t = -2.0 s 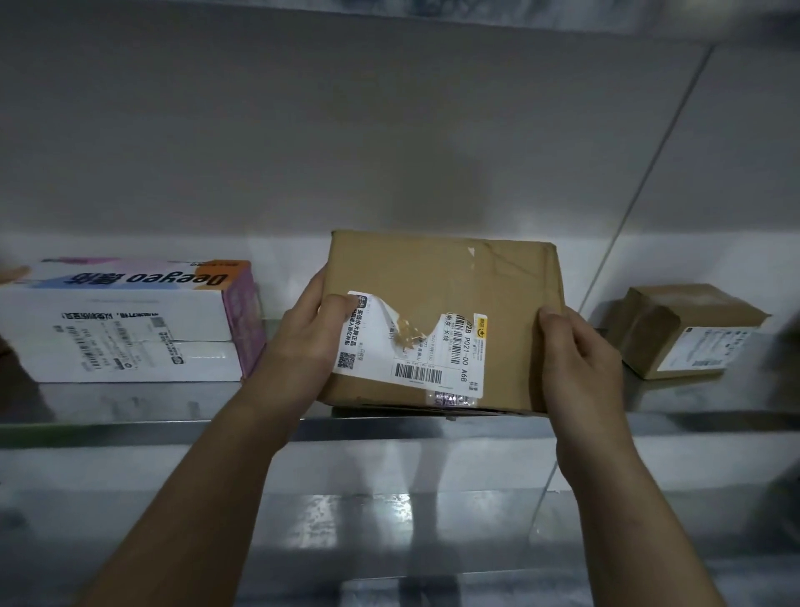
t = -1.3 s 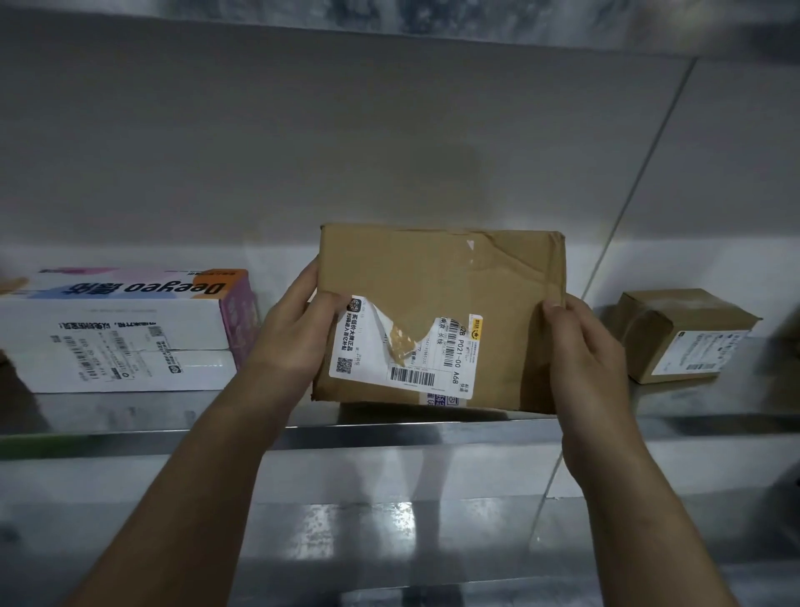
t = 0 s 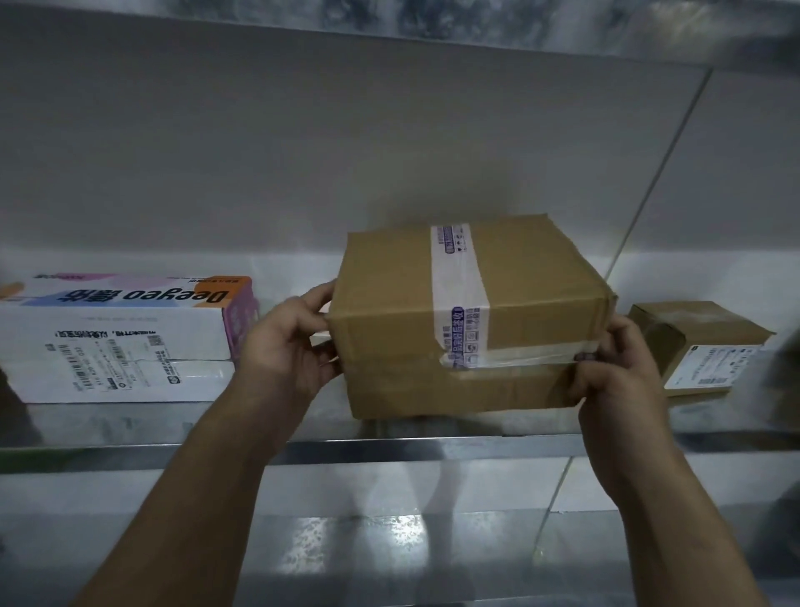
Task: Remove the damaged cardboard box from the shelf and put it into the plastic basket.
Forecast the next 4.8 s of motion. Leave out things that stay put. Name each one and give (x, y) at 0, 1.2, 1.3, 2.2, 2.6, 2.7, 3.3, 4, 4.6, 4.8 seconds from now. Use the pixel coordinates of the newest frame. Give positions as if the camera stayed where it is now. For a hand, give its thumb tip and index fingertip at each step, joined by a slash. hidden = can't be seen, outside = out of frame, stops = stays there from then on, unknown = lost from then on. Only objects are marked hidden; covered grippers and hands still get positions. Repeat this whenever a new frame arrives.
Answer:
large cardboard box with torn label: (468, 318) (456, 341) (454, 338) outside hidden hidden hidden hidden outside outside
left hand: (320, 318)/(354, 295) (330, 313)/(360, 303) (328, 305)/(359, 300) outside/(702, 74) unknown
right hand: (571, 394)/(566, 316) (570, 330)/(542, 322) (567, 329)/(542, 324) outside unknown

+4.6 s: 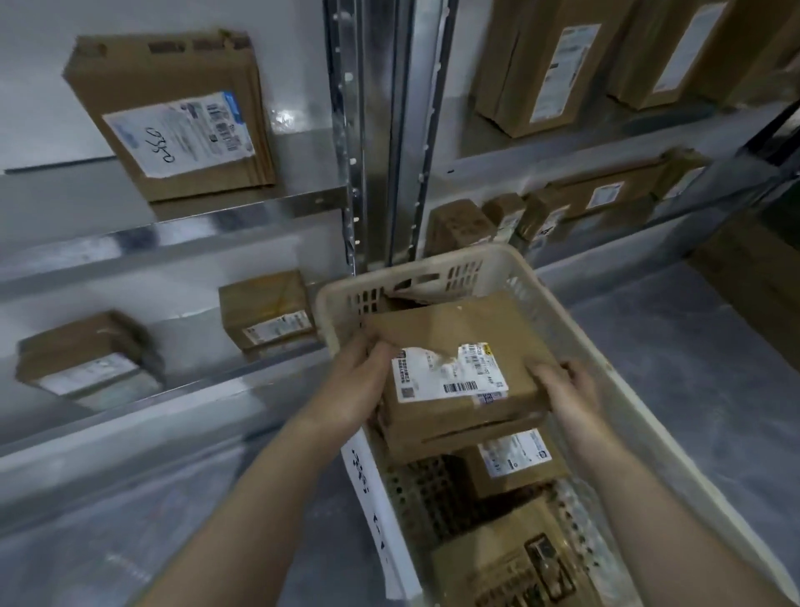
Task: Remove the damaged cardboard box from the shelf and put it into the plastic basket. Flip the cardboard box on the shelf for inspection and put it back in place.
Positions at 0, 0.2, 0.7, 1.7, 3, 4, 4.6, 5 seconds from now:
large cardboard box with torn label: (460, 373) (455, 385) (444, 394) (444, 394) hidden hidden hidden hidden
small cardboard box with clear tape and blue-marked label: (85, 355) (85, 355) (85, 355) (85, 355) (77, 354) (66, 359) (58, 357) (58, 359)
left hand: (391, 338)/(406, 334) (400, 348)/(412, 336) (273, 328)/(285, 324) outside (5, 376)/(16, 371) outside (0, 397)/outside (1, 399)/outside
right hand: (533, 353)/(536, 365) (521, 365)/(519, 372) (512, 318)/(505, 319) (69, 288)/(47, 286) (104, 342)/(98, 329) (90, 356)/(74, 347) (73, 369)/(82, 349) (79, 368)/(77, 352)

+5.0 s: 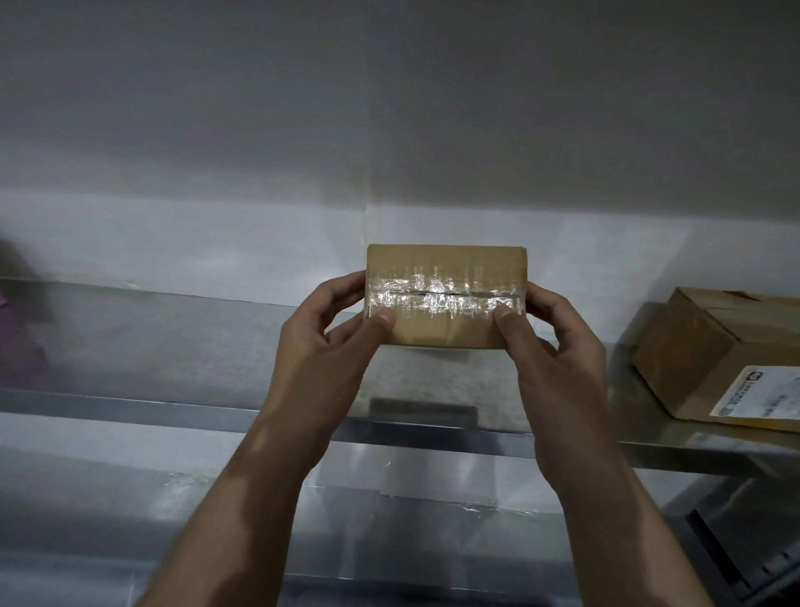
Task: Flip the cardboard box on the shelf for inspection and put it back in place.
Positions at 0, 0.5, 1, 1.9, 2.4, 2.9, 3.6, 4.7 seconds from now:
small cardboard box with clear tape and blue-marked label: (446, 295) (424, 305) (429, 325) (441, 311) (457, 298) (445, 311) (449, 306) (434, 325)
left hand: (384, 308)/(377, 273) (359, 291)/(341, 267) (373, 310)/(356, 276) (387, 317)/(372, 314) (391, 310)/(357, 286) (384, 301)/(409, 289) (380, 296)/(399, 278) (363, 348)/(379, 293)
right hand: (510, 305)/(512, 280) (498, 306)/(502, 294) (494, 306)/(499, 277) (494, 325)/(508, 318) (497, 317)/(525, 295) (510, 320)/(489, 303) (520, 309)/(483, 302) (438, 387)/(482, 283)

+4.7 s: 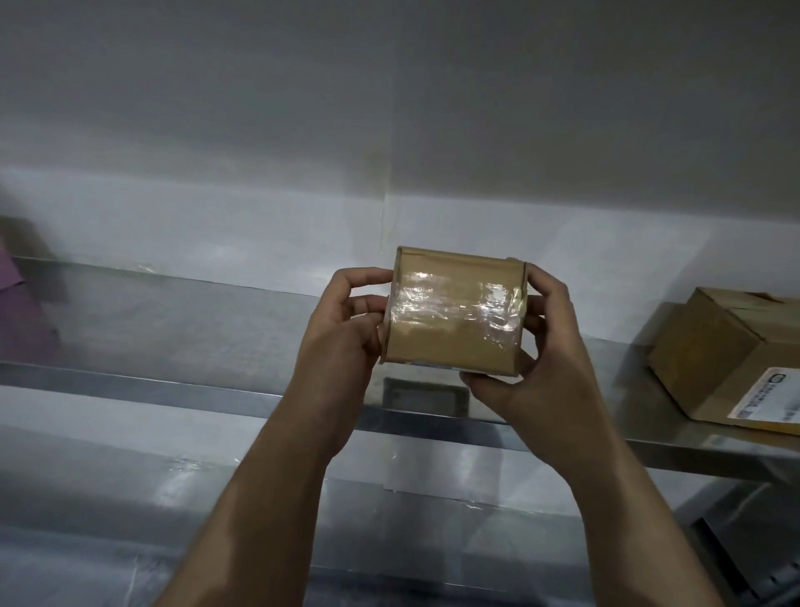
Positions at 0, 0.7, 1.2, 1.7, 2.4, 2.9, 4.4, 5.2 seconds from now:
small cardboard box with clear tape and blue-marked label: (455, 312) (457, 294) (454, 326) (450, 323) (464, 332) (457, 325) (450, 307) (466, 324)
left hand: (380, 334)/(398, 279) (411, 307)/(388, 265) (405, 314)/(397, 283) (403, 308)/(400, 281) (426, 324)/(393, 259) (417, 320)/(399, 276) (411, 290)/(366, 228) (435, 324)/(403, 273)
right hand: (454, 377)/(502, 273) (487, 335)/(493, 304) (487, 341)/(498, 302) (479, 334)/(494, 291) (495, 333)/(487, 308) (485, 326)/(480, 305) (452, 367)/(485, 284) (499, 329)/(492, 320)

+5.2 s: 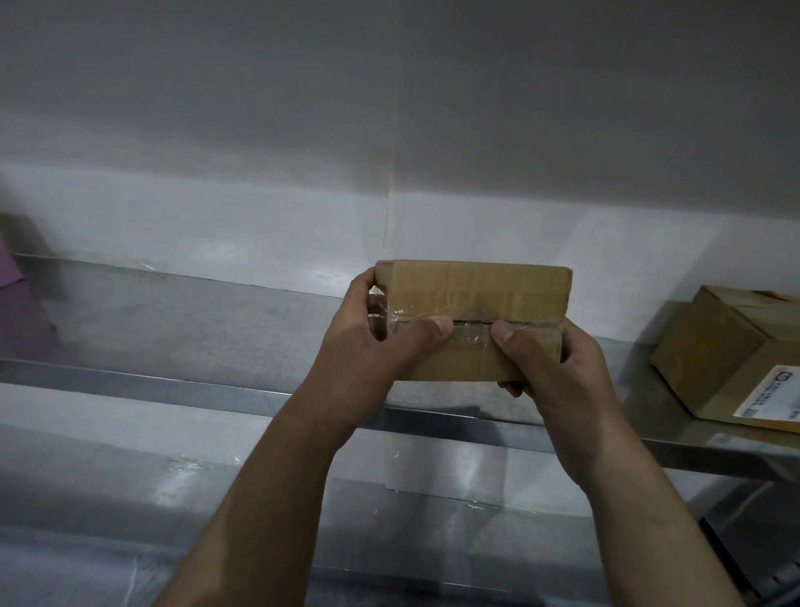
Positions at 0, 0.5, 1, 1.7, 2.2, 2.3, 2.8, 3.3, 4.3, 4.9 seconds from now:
small cardboard box with clear tape and blue-marked label: (474, 320) (470, 302) (464, 316) (467, 300) (467, 332) (471, 334) (452, 302) (458, 295) (455, 332) (455, 332)
left hand: (444, 320)/(409, 270) (462, 317)/(409, 243) (457, 329)/(413, 255) (414, 260)/(388, 236) (463, 328)/(423, 274) (465, 332)/(427, 277) (365, 253)/(340, 236) (383, 268)/(411, 288) (474, 270)/(451, 219) (744, 300)/(728, 281)
right hand: (508, 326)/(499, 317) (547, 288)/(513, 271) (476, 330)/(477, 304) (493, 351)/(508, 309) (486, 326)/(511, 277) (489, 326)/(516, 275) (494, 354)/(494, 288) (544, 309)/(536, 275) (570, 306)/(594, 249) outside

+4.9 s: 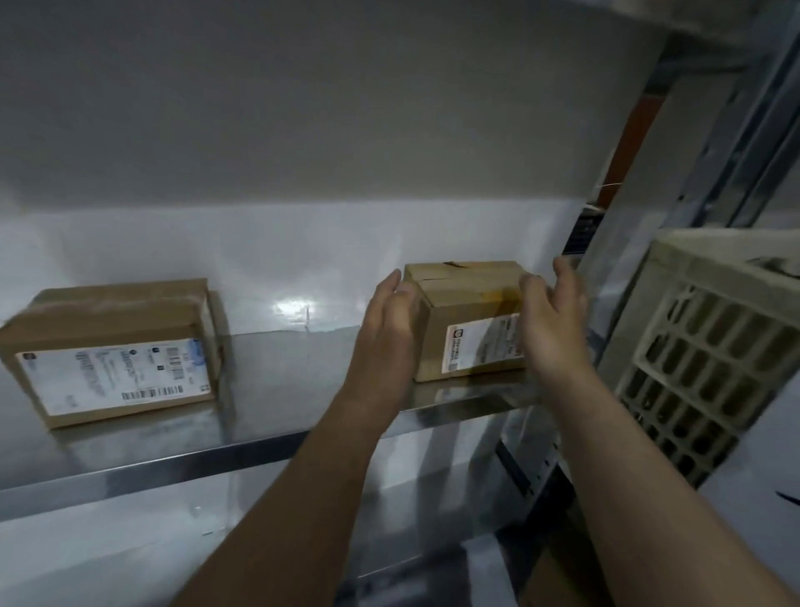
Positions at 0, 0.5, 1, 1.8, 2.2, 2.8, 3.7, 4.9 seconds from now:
small cardboard box with orange tape: (469, 319) (468, 318) (441, 292) (226, 269) (214, 265) (199, 257) (184, 262) (183, 242)
left hand: (404, 278)/(407, 261) (419, 283)/(425, 274) (354, 251)/(344, 222) outside/(12, 190) outside outside outside outside
right hand: (533, 270)/(560, 251) (534, 292)/(519, 299) (525, 243)/(494, 261) (261, 237)/(246, 211) (261, 216)/(224, 193) (201, 252)/(236, 205) (186, 249)/(225, 192) (181, 253)/(233, 232)

